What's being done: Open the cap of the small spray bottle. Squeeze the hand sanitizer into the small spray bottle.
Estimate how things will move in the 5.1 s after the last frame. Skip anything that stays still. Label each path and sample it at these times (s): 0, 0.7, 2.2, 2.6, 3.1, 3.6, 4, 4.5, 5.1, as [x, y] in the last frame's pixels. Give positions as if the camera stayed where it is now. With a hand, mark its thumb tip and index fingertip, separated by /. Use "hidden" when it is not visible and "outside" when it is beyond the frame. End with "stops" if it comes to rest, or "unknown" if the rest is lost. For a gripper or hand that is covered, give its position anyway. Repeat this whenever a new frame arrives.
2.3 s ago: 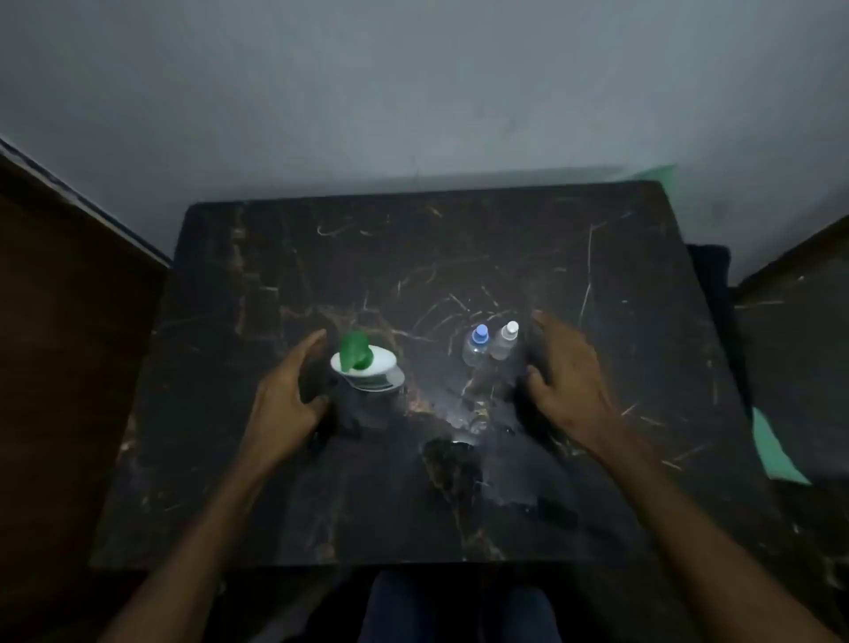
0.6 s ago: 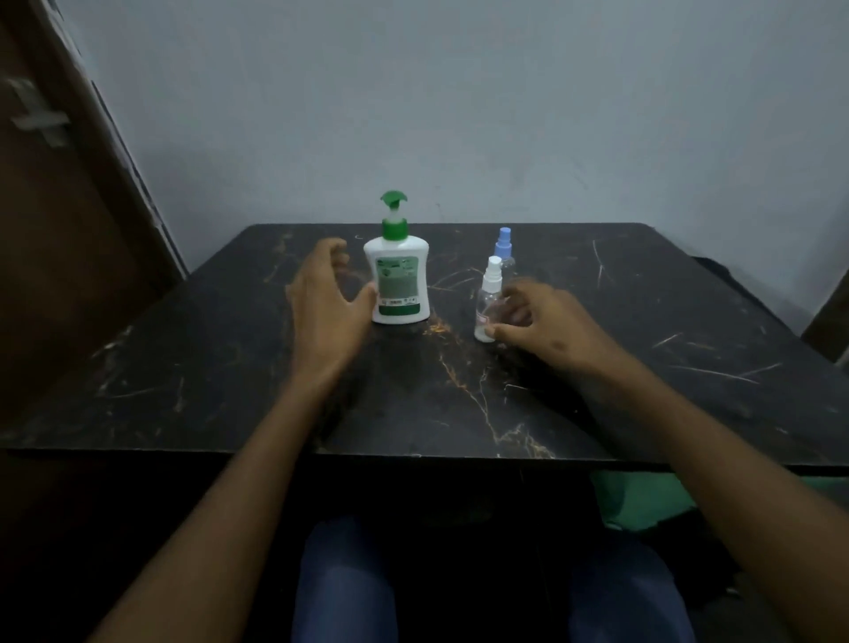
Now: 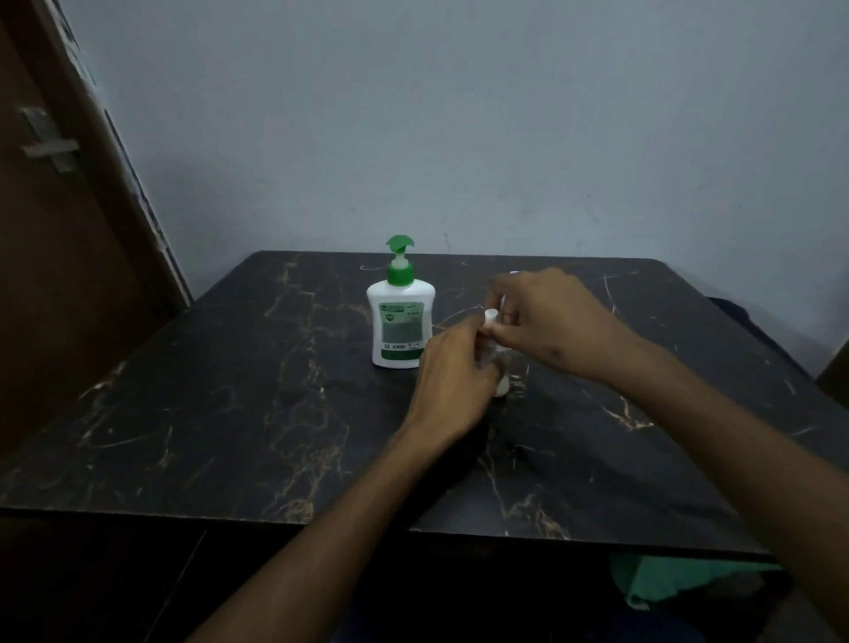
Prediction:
small clear plastic bottle: [497, 369] [496, 373] [464, 373] [455, 393] [483, 337] [485, 349] [483, 349] [570, 394] [504, 557]
white spray cap with dip tube: [490, 322] [505, 332] [516, 353] [503, 351] [525, 364] [551, 378] [576, 392] [576, 392] hidden
left hand: [499, 354]/[500, 340] [511, 363]/[509, 344] [475, 368]/[464, 352] [466, 387]/[457, 369] [399, 268]/[389, 226] [382, 267]/[418, 242] [387, 233]/[419, 245] [405, 234]/[399, 252] [403, 236]/[402, 256]
right hand: [489, 322]/[494, 318] [513, 324]/[494, 323] [510, 351]/[522, 347] [496, 355]/[505, 343] [465, 364]/[472, 340] [470, 374]/[477, 353] [468, 374]/[474, 352] [559, 413]/[554, 396] [511, 550]/[512, 520]

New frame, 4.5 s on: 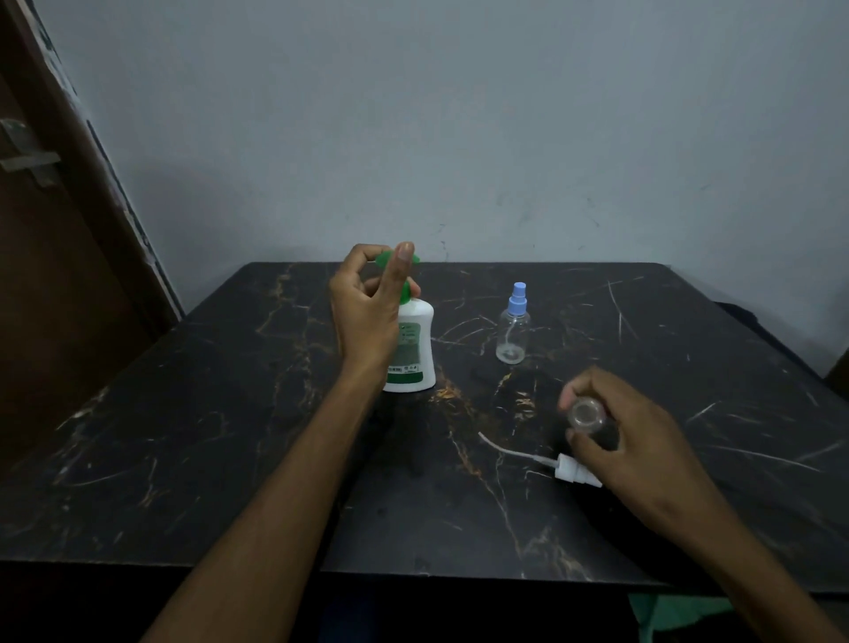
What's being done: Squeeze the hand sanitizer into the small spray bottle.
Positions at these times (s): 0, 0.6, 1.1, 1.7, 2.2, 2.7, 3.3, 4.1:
small clear plastic bottle: [586, 418] [523, 604] [577, 423] [461, 306] [445, 298] stops
left hand: [404, 247]/[398, 265] [403, 249]/[402, 270] [399, 246]/[408, 268] [378, 189]/[396, 225] [390, 238]/[401, 245] [390, 233]/[395, 239] stops
right hand: [574, 436]/[569, 419] [529, 593]/[528, 559] [544, 443]/[561, 443] [444, 323]/[448, 303] [432, 310]/[441, 288] [431, 315]/[451, 284] [446, 323]/[455, 285] [446, 321]/[461, 305]

